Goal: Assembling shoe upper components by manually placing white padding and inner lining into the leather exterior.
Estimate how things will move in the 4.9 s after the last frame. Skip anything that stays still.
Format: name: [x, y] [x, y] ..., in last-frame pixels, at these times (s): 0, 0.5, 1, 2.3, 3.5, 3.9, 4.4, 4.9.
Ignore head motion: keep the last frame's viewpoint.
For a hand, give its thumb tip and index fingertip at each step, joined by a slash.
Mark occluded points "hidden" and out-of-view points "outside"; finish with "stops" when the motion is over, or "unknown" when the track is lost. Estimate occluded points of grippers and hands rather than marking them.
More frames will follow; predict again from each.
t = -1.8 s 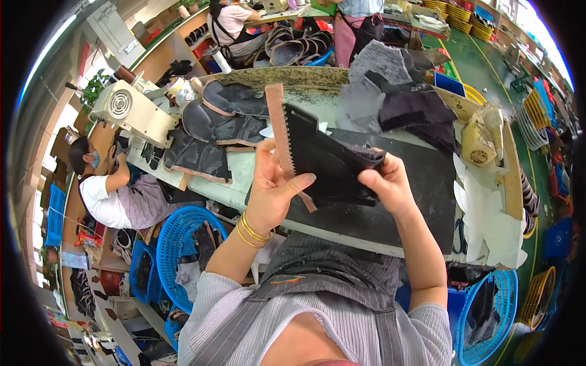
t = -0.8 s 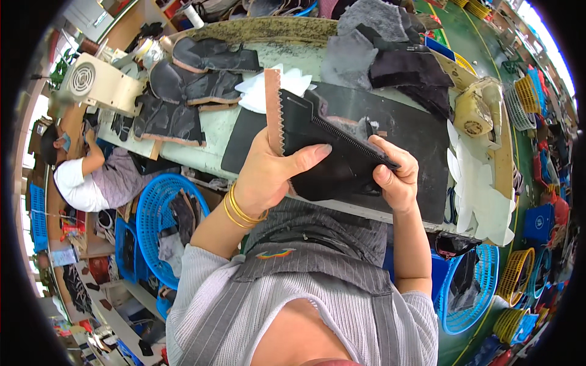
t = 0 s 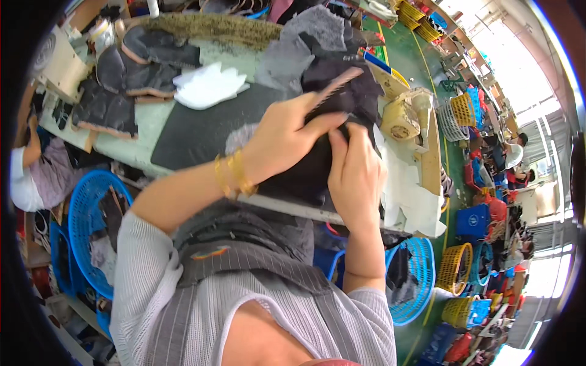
black fur-lined shoe upper: [311, 156] [351, 172] [308, 201] [266, 232] [237, 167] [261, 109] [246, 160] [243, 153]
left hand: [336, 115]/[335, 107] [322, 194]/[314, 177] [273, 225]/[305, 177] [238, 236]/[248, 223] [271, 166]/[257, 148] [236, 163]/[230, 160] [212, 191]/[219, 178] [223, 191]/[227, 182]
right hand: [334, 130]/[342, 140] [416, 121]/[393, 123] [321, 199]/[343, 174] [289, 242]/[308, 233] [276, 146]/[292, 150] [268, 157]/[261, 149] [270, 188]/[259, 173] [288, 184]/[275, 173]

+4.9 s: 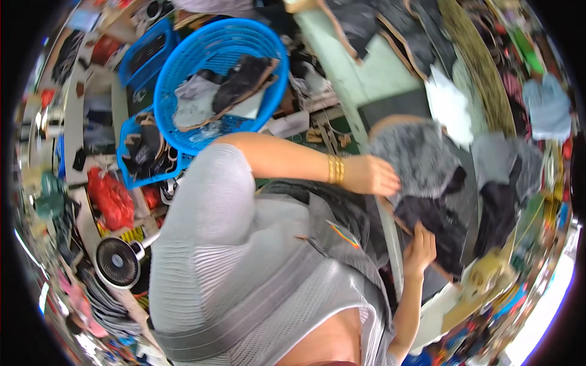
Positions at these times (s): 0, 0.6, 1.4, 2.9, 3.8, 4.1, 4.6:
black fur-lined shoe upper: [423, 188] [223, 86] stops
black leather shoe upper with tan trim: [353, 23] [353, 23] [370, 38] [451, 187] [437, 202] [436, 193] [447, 210]
white toe padding piece: hidden hidden hidden [416, 160] [407, 160] [394, 141] [386, 111]
left hand: [381, 192]/[391, 190] [196, 116]/[201, 107] [380, 74]/[399, 66] [407, 143]/[429, 140] [413, 158]/[428, 155] [401, 160]/[421, 154] [431, 283]/[438, 284]
right hand: [416, 237]/[419, 222] [264, 133]/[257, 118] [412, 105]/[399, 99] [428, 177]/[426, 169] [410, 172]/[427, 174] [429, 229]/[437, 234] [410, 328]/[420, 327]

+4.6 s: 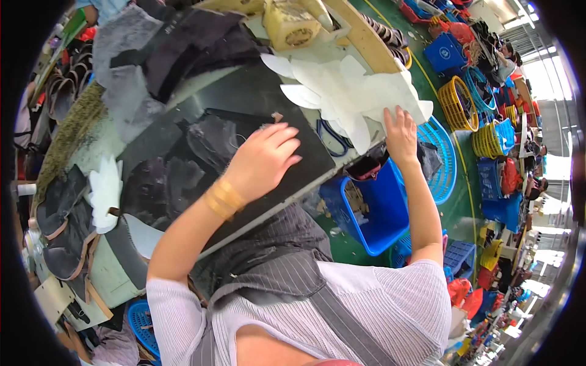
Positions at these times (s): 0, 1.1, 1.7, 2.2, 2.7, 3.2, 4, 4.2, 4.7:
black leather shoe upper with tan trim: [188, 169] [168, 207] [168, 207] [171, 210] [166, 206] [169, 206] [184, 212] [176, 186] [169, 171]
white toe padding piece: [142, 235] [142, 235] [142, 235] [142, 235] [142, 235] [142, 235] [136, 244] [129, 231] [130, 227]
white notched heel padding piece: [389, 96] [192, 168] [215, 191] [221, 192] hidden hidden hidden hidden hidden
left hand: [294, 161]/[296, 145] [175, 218]/[176, 194] [195, 211]/[195, 201] [230, 220]/[218, 190] [212, 198]/[208, 180] [205, 191]/[200, 180] [202, 185]/[206, 186] [191, 192]/[183, 174] [178, 192]/[170, 174]
right hand: [393, 126]/[392, 112] [228, 166]/[220, 136] [236, 176]/[219, 164] [240, 186]/[223, 179] [229, 194]/[217, 170] [224, 185]/[214, 174] [226, 168]/[219, 163] [177, 141]/[184, 141] [151, 135]/[167, 127]

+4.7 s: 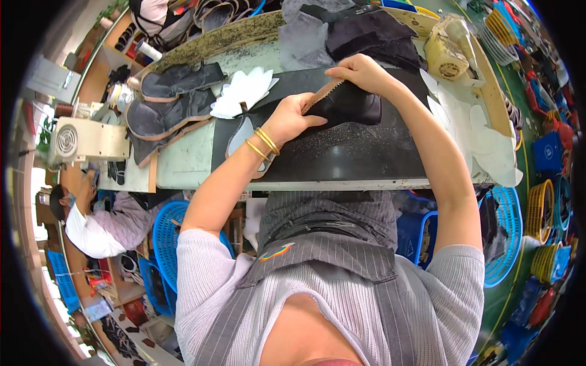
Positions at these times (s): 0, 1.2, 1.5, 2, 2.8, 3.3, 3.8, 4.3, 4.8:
black leather shoe upper with tan trim: [316, 112] [300, 101] [292, 160] [294, 158] [306, 153] [310, 160] [304, 164] stops
white toe padding piece: [240, 139] [239, 159] [234, 174] [228, 159] [245, 135] [245, 156] [245, 165] stops
white notched heel padding piece: hidden hidden [340, 159] [324, 173] [342, 167] [356, 173] [355, 167] stops
left hand: [326, 124]/[326, 109] [309, 119]/[299, 114] [363, 184]/[348, 176] [294, 188]/[301, 168] [330, 137]/[342, 133] [348, 173]/[355, 147] [349, 176]/[352, 146] [349, 176]/[348, 149] [348, 170]/[347, 141]
right hand: [328, 74]/[340, 78] [319, 106]/[317, 96] [408, 75]/[400, 80] [352, 157]/[346, 152] [365, 158]/[364, 144] [361, 130]/[360, 125] [363, 138]/[357, 134] [364, 149]/[355, 141] [370, 149]/[356, 140]

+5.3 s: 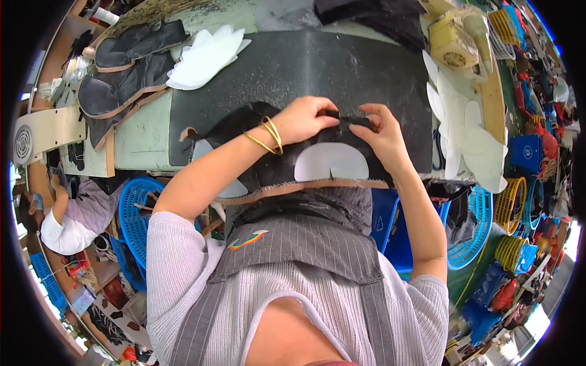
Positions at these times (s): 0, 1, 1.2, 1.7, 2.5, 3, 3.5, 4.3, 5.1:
black leather shoe upper with tan trim: [279, 156] [285, 136] [274, 138] [274, 138] [274, 138] [274, 138] [274, 138] [248, 88] [251, 74]
white toe padding piece: [209, 160] [198, 150] [198, 150] [198, 150] [198, 150] [198, 150] [198, 150] hidden hidden
purple and gray fur lining: [353, 11] [353, 11] [353, 11] outside [318, 330] [286, 264] [284, 256] [303, 136] [289, 142]
left hand: [335, 119]/[333, 114] [339, 111]/[331, 95] [366, 39]/[356, 26] outside [357, 274]/[453, 189] [265, 212]/[249, 202] [273, 235]/[279, 208] [299, 120]/[297, 116] [308, 118]/[296, 112]
right hand: [353, 127]/[362, 108] [376, 87]/[379, 83] [407, 13]/[407, 17] outside [439, 232]/[433, 205] [362, 187]/[356, 175] [339, 217]/[329, 210] [351, 123]/[356, 121] [353, 120]/[360, 119]

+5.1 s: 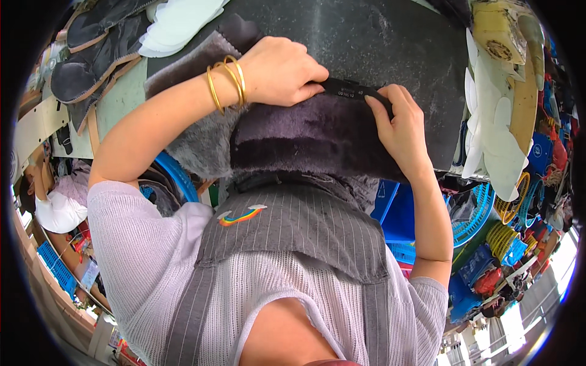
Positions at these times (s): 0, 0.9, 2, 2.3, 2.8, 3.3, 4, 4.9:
black leather shoe upper with tan trim: [243, 32] [271, 59] [278, 67] [272, 70] [270, 57] [324, 120] [233, 94] [317, 103]
purple and gray fur lining: [288, 133] [288, 129] [306, 135] [298, 135] [303, 154] [309, 167] [306, 184] [305, 173]
left hand: [315, 90]/[300, 81] [347, 90]/[347, 78] [356, 126]/[372, 84] [343, 95]/[352, 67] [323, 122]/[324, 104] [309, 121]/[307, 112] [296, 127]/[298, 121] [316, 122]/[307, 98]
right hand: [372, 99]/[381, 99] [390, 96]/[398, 95] [391, 119]/[404, 103] [355, 98]/[374, 65] [380, 139]/[384, 122] [350, 155]/[349, 130] [331, 142]/[347, 133] [341, 134]/[356, 139]

